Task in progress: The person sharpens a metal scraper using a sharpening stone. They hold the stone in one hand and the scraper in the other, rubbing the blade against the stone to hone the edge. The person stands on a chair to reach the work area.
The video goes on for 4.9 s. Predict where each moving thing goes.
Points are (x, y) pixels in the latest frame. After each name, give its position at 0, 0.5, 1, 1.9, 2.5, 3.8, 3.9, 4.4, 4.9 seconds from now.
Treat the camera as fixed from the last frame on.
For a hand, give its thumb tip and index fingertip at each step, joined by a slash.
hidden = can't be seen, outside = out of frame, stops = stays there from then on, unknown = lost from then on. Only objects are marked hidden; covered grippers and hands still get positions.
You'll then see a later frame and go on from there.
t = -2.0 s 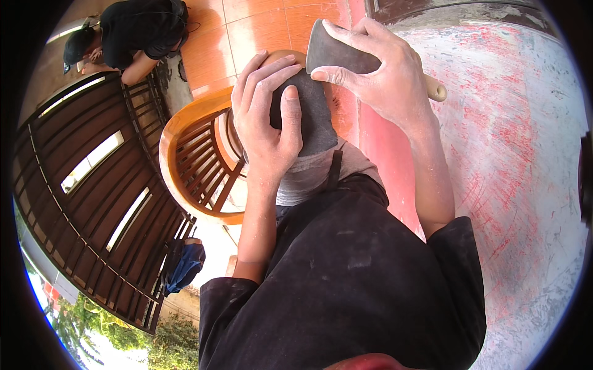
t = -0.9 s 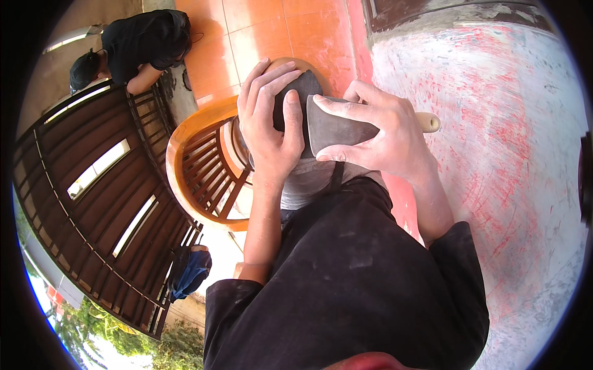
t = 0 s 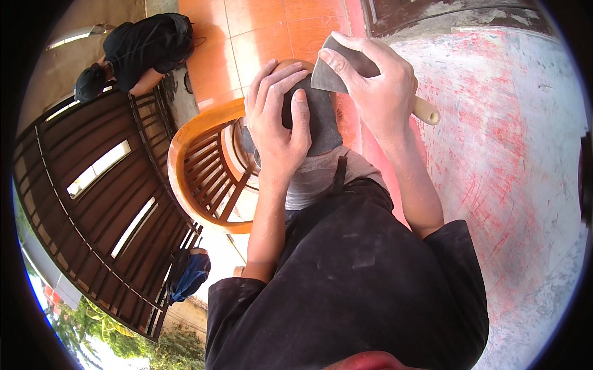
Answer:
metal scraper with beige handle: (354, 65) (350, 87) (346, 60) (346, 91) (346, 100) (343, 83) (341, 79) (345, 70) (340, 89)
dark gray sandpaper sheet: (315, 116) (313, 121) (315, 112) (314, 128) (312, 133) (319, 122) (318, 122) (318, 120) (314, 123)
right hand: (325, 55)/(336, 38) (319, 77)/(332, 59) (315, 58)/(328, 45) (314, 87)/(328, 71) (315, 95)/(324, 79) (328, 57)/(340, 55) (330, 52)/(343, 53) (338, 47)/(351, 47) (332, 58)/(340, 58)

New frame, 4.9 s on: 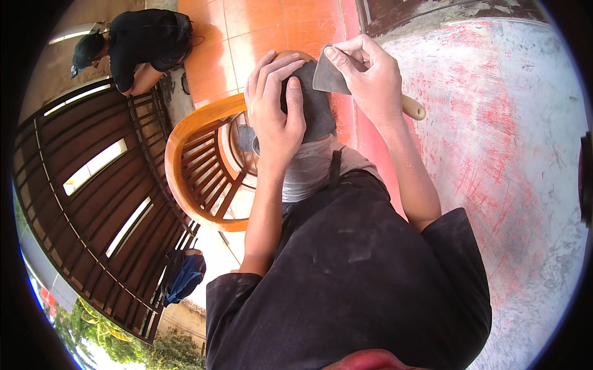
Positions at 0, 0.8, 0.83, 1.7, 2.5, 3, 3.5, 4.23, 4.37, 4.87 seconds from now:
metal scraper with beige handle: (337, 78) (335, 70) (334, 72) (334, 70) (330, 95) (334, 64) (337, 62) (335, 95) (336, 96) (342, 96)
dark gray sandpaper sheet: (312, 106) (311, 100) (310, 101) (313, 94) (306, 96) (312, 95) stops
left hand: (295, 79)/(300, 64) (293, 75)/(298, 59) (293, 75)/(298, 60) (296, 68)/(302, 55) (293, 69)/(300, 55) (295, 70)/(300, 55) (298, 66)/(304, 53) stops
right hand: (329, 48)/(337, 49) (324, 41)/(332, 44) (323, 41)/(333, 44) (322, 43)/(331, 46) (316, 66)/(326, 66) (324, 36)/(336, 40) (324, 36)/(334, 38) (315, 69)/(325, 71) (315, 69)/(325, 72) (320, 74)/(331, 78)

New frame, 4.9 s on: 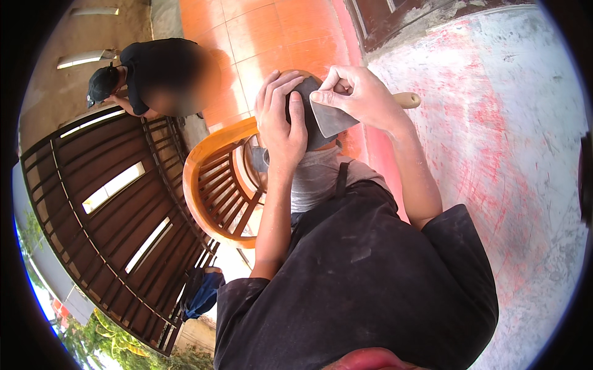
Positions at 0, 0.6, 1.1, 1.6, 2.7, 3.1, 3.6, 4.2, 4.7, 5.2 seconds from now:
metal scraper with beige handle: (336, 117) (339, 110) (331, 69) (332, 108) (330, 74) (327, 115) (328, 84) (374, 122) (363, 91) (330, 110)
dark gray sandpaper sheet: (309, 116) (313, 113) (316, 111) (311, 120) (313, 112) (306, 114) (311, 111) (292, 100) (307, 103) (287, 112)
right hand: (315, 98)/(326, 100) (312, 92)/(321, 94) (320, 44)/(334, 48) (315, 85)/(327, 85) (318, 52)/(332, 55) (312, 89)/(325, 88) (315, 61)/(330, 63) (369, 120)/(367, 121) (360, 86)/(363, 71) (321, 129)/(319, 92)

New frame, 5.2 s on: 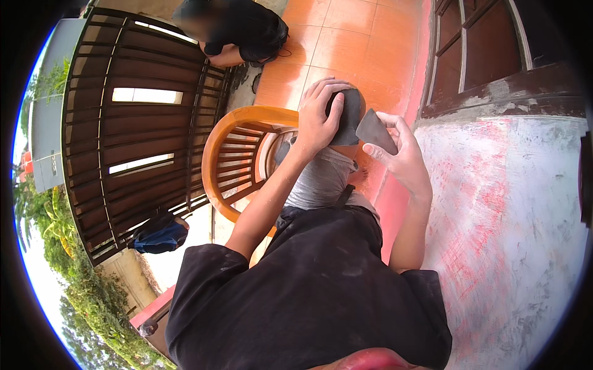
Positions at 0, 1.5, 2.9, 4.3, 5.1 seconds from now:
metal scraper with beige handle: (378, 134) (384, 100) (377, 128) (388, 100) (390, 97)
left hand: (341, 96)/(346, 88) (345, 96)/(352, 88) (346, 97)/(353, 90) stops
right hand: (365, 143)/(377, 117) (370, 113)/(384, 81) (366, 146)/(366, 108) (374, 115)/(388, 82) (377, 109)/(394, 78)

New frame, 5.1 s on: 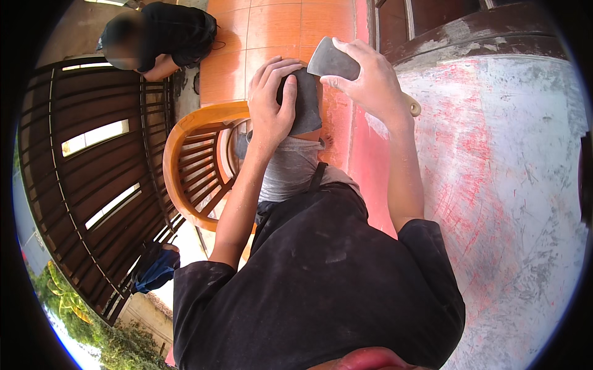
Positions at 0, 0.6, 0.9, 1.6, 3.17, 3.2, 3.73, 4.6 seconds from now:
metal scraper with beige handle: (337, 62) (335, 75) (332, 85) (326, 108) (420, 200) (423, 202) (433, 213) (448, 215)
dark gray sandpaper sheet: (303, 102) (305, 105) (304, 108) (299, 118) (331, 189) (334, 191) (357, 220) (413, 183)
left hand: (293, 77)/(298, 66) (294, 78)/(301, 67) (293, 80)/(300, 69) (293, 83)/(299, 72) (300, 186)/(302, 163) (301, 187)/(304, 165) (349, 239)/(377, 188) (428, 199)/(439, 172)
right hand: (326, 79)/(337, 41) (323, 96)/(325, 55) (321, 104)/(321, 62) (317, 126)/(308, 89) (471, 191)/(383, 168) (471, 194)/(385, 171) (478, 216)/(409, 174) (444, 193)/(467, 187)

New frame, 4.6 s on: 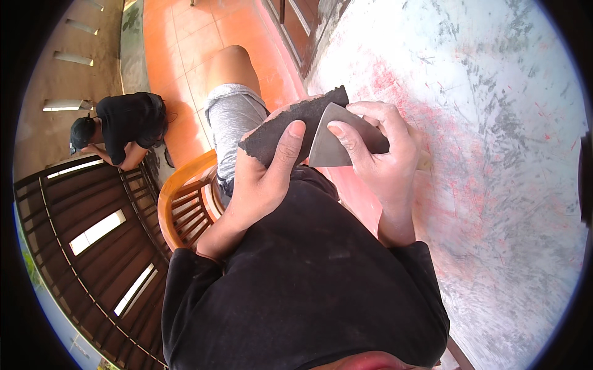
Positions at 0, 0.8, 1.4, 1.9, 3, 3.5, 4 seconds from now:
metal scraper with beige handle: (350, 137) (346, 118) (348, 101) (361, 84) (357, 115) (360, 124) (368, 126)
dark gray sandpaper sheet: (289, 128) (287, 119) (285, 110) (295, 119) (289, 103) (280, 96) (289, 98)
left hand: (304, 131)/(315, 110) (299, 123)/(310, 106) (301, 111)/(307, 92) (305, 131)/(319, 110) (258, 86)/(284, 81) (248, 76)/(316, 55) (256, 67)/(296, 54)
right hand: (331, 122)/(351, 105) (338, 99)/(358, 105) (348, 84)/(364, 89) (358, 64)/(375, 72) (380, 124)/(367, 90) (329, 144)/(360, 95) (339, 119)/(352, 103)

